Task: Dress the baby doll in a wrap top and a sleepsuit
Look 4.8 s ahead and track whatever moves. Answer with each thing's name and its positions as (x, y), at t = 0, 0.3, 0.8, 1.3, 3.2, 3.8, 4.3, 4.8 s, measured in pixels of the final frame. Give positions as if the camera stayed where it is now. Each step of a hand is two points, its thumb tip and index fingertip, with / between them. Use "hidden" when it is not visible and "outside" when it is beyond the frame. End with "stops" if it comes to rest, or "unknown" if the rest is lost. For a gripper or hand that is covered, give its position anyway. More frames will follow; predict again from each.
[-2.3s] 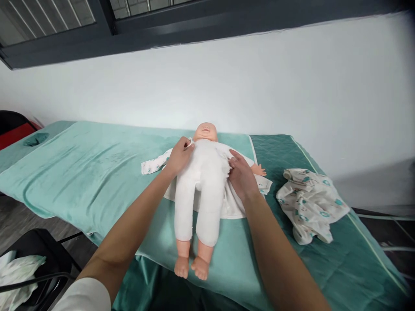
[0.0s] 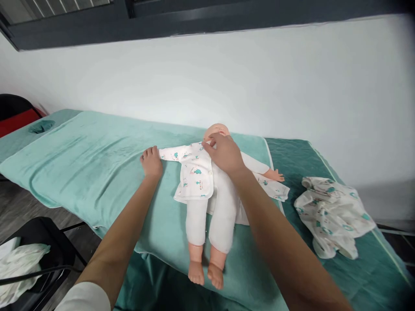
white printed baby wrap top: (202, 175) (204, 174) (206, 174) (206, 175) (212, 172) (217, 179) (218, 177) (221, 175)
baby doll: (213, 186) (213, 186) (213, 186) (213, 186) (203, 180) (201, 177) stops
left hand: (155, 156)/(156, 148) (160, 163)/(165, 152) (185, 198)/(187, 196) (184, 205)/(187, 202) (252, 169)/(250, 163) (247, 160)/(254, 157) (243, 163)/(243, 163) (246, 165)/(246, 156)
right hand: (203, 144)/(206, 140) (207, 146)/(204, 141) (215, 142)/(212, 141) (216, 146)/(215, 143) (275, 169)/(278, 165) (242, 175)/(254, 180) unknown

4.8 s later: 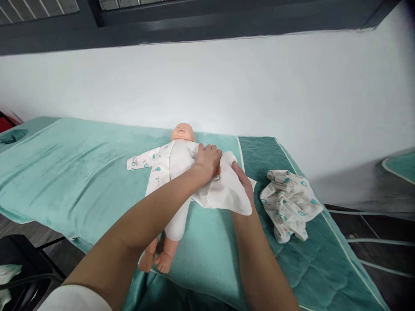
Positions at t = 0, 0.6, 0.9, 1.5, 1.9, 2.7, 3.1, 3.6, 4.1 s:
white printed baby wrap top: (191, 175) (187, 168) (182, 168) (177, 165) (177, 167) (179, 171) (179, 172) (180, 168) (180, 167)
left hand: (217, 164)/(217, 156) (186, 142)/(192, 144) (178, 139)/(183, 140) (150, 194)/(153, 186) (151, 203)/(153, 189) (149, 197)/(151, 196) (141, 193)/(143, 187) (164, 159)/(168, 159) (148, 148)/(151, 147)
right hand: (231, 160)/(217, 159) (203, 173)/(198, 165) (196, 182)/(195, 179) (181, 195)/(181, 171) (196, 194)/(188, 189) (201, 200)/(205, 196) (207, 200)/(211, 188) unknown

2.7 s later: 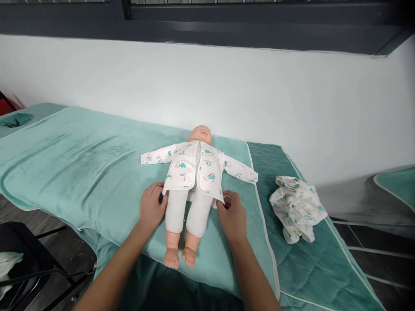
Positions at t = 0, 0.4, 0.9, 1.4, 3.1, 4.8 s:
white printed baby wrap top: (196, 168) (197, 170) (200, 166) (200, 165) (188, 173) (188, 173)
white printed baby pants: (296, 206) (296, 206) (296, 206) (296, 206) (296, 206) (233, 192)
left hand: (166, 192)/(168, 191) (160, 188)/(161, 182) (183, 156)/(185, 156) (164, 144)/(166, 143) (10, 262)/outside (180, 204)/(182, 192)
right hand: (217, 199)/(220, 195) (226, 199)/(229, 188) unknown

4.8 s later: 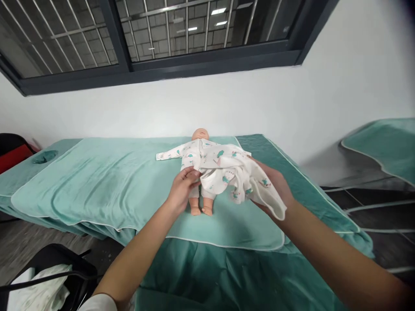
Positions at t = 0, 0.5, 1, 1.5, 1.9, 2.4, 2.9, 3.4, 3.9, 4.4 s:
white printed baby pants: (235, 175) (228, 219) (207, 190) (216, 186) (211, 182) (205, 186) (212, 189) (217, 193) (203, 207) (206, 223)
left hand: (200, 173)/(198, 170) (230, 184)/(223, 181) (224, 157)/(221, 148) (238, 174)/(230, 165) (232, 171)/(229, 166) (211, 159)/(211, 152) (229, 186)/(229, 172) (221, 176)/(226, 176) (210, 188)/(212, 188) (211, 205)/(209, 205)

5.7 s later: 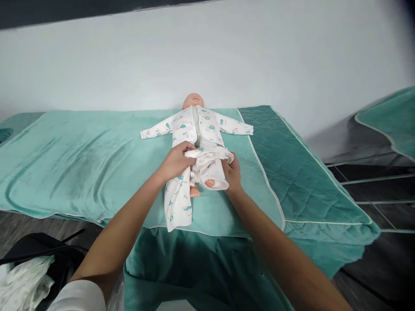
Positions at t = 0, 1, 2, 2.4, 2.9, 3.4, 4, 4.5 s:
white printed baby pants: (196, 175) (194, 163) (200, 163) (200, 164) (200, 164) (202, 181) (202, 196) (202, 196)
left hand: (195, 161)/(197, 154) (195, 145)/(190, 146) (200, 132)/(194, 141) (205, 155)/(198, 157) (198, 150)/(195, 156) (192, 172)/(193, 185) (187, 199)/(190, 203) (183, 197)/(182, 193)
right hand: (219, 156)/(216, 157) (202, 139)/(202, 144) (198, 154)/(192, 145) (197, 144)/(197, 143) (197, 151)/(195, 149) (193, 162)/(191, 163) (193, 172)/(194, 174) (195, 176)/(198, 176)

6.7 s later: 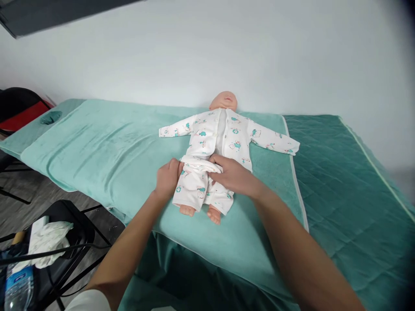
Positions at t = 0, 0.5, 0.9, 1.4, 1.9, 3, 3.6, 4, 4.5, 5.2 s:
white printed baby wrap top: (220, 136) (220, 136) (220, 132) (224, 140) (221, 142) (215, 130) stops
white printed baby pants: (201, 186) (206, 187) (206, 187) (206, 187) (206, 187) (200, 181) (206, 179) (210, 176) (210, 169) (207, 170)
left hand: (182, 164)/(179, 171) (177, 150)/(179, 153) (210, 154)/(209, 146) (160, 140)/(161, 144) (166, 147)/(166, 143) (194, 155)/(188, 156) (191, 152)/(186, 154) (183, 146)/(179, 150) (194, 122)/(190, 127) (191, 129)/(185, 132)
right hand: (209, 173)/(208, 172) (235, 152)/(236, 151) (225, 157)/(226, 158) (279, 152)/(279, 140) (277, 166)/(273, 161) (211, 178)/(210, 175) (234, 168)/(230, 177) (259, 146)/(242, 147) (250, 133)/(245, 148) (232, 146)/(237, 152)

